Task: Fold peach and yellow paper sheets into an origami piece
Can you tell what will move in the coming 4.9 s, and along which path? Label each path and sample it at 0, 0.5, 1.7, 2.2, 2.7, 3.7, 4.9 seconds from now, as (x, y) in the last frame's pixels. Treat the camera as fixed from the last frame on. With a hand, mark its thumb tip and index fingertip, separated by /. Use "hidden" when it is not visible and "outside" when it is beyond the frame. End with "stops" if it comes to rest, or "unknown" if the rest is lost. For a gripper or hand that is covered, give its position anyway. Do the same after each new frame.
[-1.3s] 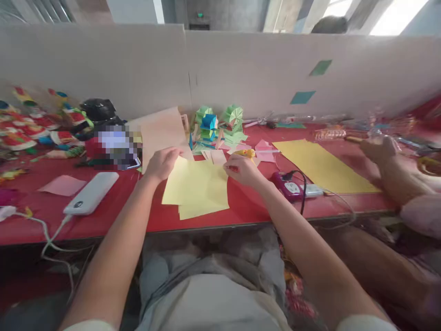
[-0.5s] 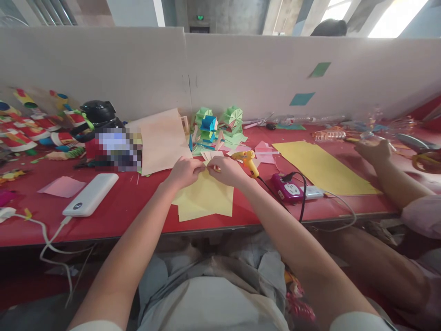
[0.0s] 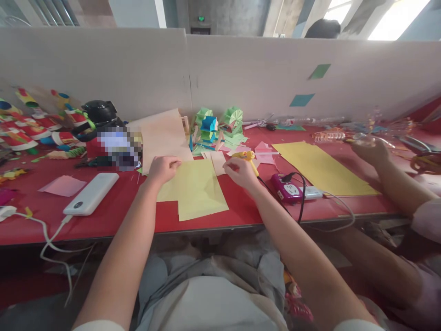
folded pale yellow paper sheet: (189, 181) (201, 183) (215, 168) (212, 176) (202, 180) (192, 193) (193, 192)
left hand: (180, 162)/(183, 164) (181, 163)/(183, 165) (204, 167)/(204, 156) (207, 173)/(207, 169) (167, 143)/(198, 155) (166, 179)/(163, 161) (191, 174)/(194, 170)
right hand: (224, 166)/(223, 169) (219, 165)/(220, 172) (231, 152)/(224, 162) (229, 153)/(222, 158) (226, 157)/(223, 162) (222, 168)/(230, 172) (225, 167)/(224, 164)

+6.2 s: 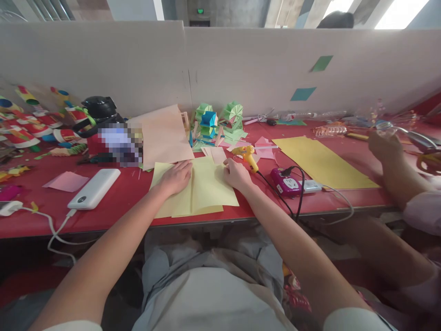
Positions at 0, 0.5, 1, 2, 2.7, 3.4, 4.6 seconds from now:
right hand: (227, 169)/(224, 164) (224, 167)/(226, 164) (227, 172)/(225, 164) (227, 175)/(233, 177) stops

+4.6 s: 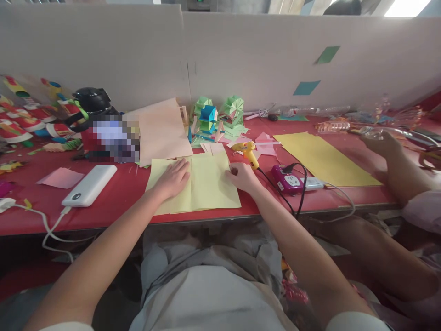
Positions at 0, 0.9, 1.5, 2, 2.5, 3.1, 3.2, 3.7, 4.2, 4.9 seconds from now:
left hand: (189, 172)/(190, 163) (189, 183)/(188, 171) (189, 181)/(187, 171) (187, 182)/(187, 172) (186, 182)/(187, 172) (184, 179)/(183, 169) (180, 175)/(182, 168) (177, 181)/(174, 173) (205, 172)/(200, 165) (178, 170)/(177, 163)
right hand: (228, 173)/(236, 175) (221, 174)/(236, 176) (223, 177)/(243, 179) (227, 180)/(242, 181) (228, 180)/(241, 181) (229, 175)/(242, 180) (228, 175)/(241, 180) (227, 178)/(240, 181) (215, 172)/(220, 176) (222, 169)/(224, 164)

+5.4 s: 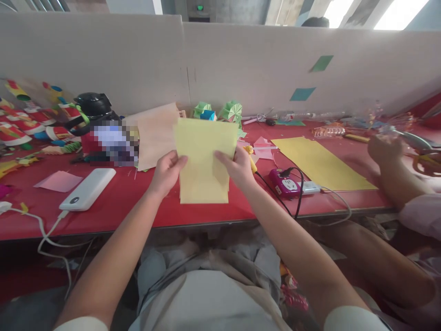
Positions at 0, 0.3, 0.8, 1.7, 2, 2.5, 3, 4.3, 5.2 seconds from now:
folded pale yellow paper sheet: (205, 160) (202, 143) (204, 149) (204, 143) (201, 151) (207, 175) stops
peach paper sheet: (158, 136) (158, 136) (158, 136) (158, 136) (158, 136) (158, 136) (158, 134) (157, 138) (195, 144)
left hand: (189, 156)/(188, 154) (186, 141)/(184, 145) (190, 146)/(189, 149) (190, 150)/(189, 157) (186, 155)/(182, 163) (179, 164)/(178, 157) (164, 154)/(166, 155) (170, 150)/(174, 149) (197, 152)/(198, 154)
right hand: (216, 152)/(218, 148) (217, 144)/(217, 138) (219, 151)/(217, 146) (218, 158)/(217, 156) (219, 157)/(219, 152) (228, 173)/(226, 162) (226, 168)/(225, 158) (219, 161)/(220, 156) (219, 158)/(213, 156)

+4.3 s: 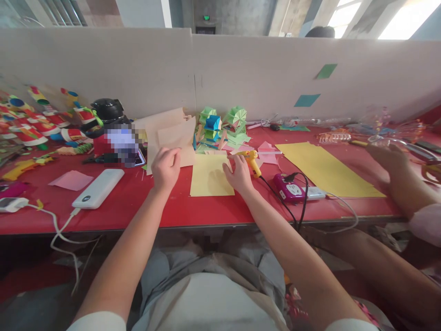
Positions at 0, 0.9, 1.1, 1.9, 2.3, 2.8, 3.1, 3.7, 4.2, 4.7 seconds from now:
peach paper sheet: (177, 143) (209, 150) (205, 153) (211, 181) (213, 186) (215, 186) (216, 186) (216, 185) stops
left hand: (177, 153)/(181, 152) (204, 155)/(205, 157) (198, 143)/(198, 143) (201, 161)/(198, 153) (200, 160)/(197, 158) (198, 160)/(193, 157) (196, 157)/(193, 158) stops
right hand: (224, 164)/(225, 160) (225, 162)/(218, 159) (229, 158)/(221, 159) (220, 168)/(220, 161) (218, 172)/(219, 160) (218, 169)/(221, 159) (219, 170)/(221, 159) (220, 169)/(222, 157) stops

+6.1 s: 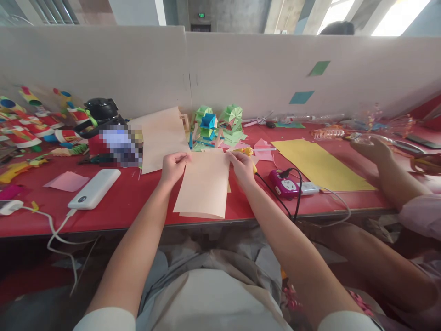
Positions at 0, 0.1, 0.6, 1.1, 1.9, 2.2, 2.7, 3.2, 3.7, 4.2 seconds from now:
peach paper sheet: (204, 184) (205, 184) (204, 181) (202, 175) (209, 207) (198, 191) (196, 189) (194, 194) (188, 189) (195, 189)
left hand: (191, 156)/(191, 158) (192, 156)/(191, 158) (187, 154)/(186, 156) (183, 152)/(182, 154) (205, 172)/(204, 172) (189, 159)/(188, 161) (177, 169)/(174, 170) (207, 167)/(209, 169) (202, 164)/(207, 168) (205, 164)/(206, 165)
right hand: (228, 152)/(226, 155) (229, 152)/(227, 155) (222, 155)/(220, 163) (217, 159)/(217, 163) (209, 180)/(210, 184) (214, 175)/(215, 178) (222, 166)/(222, 169) (215, 168)/(213, 170) (218, 169)/(216, 171) (214, 166)/(213, 169)

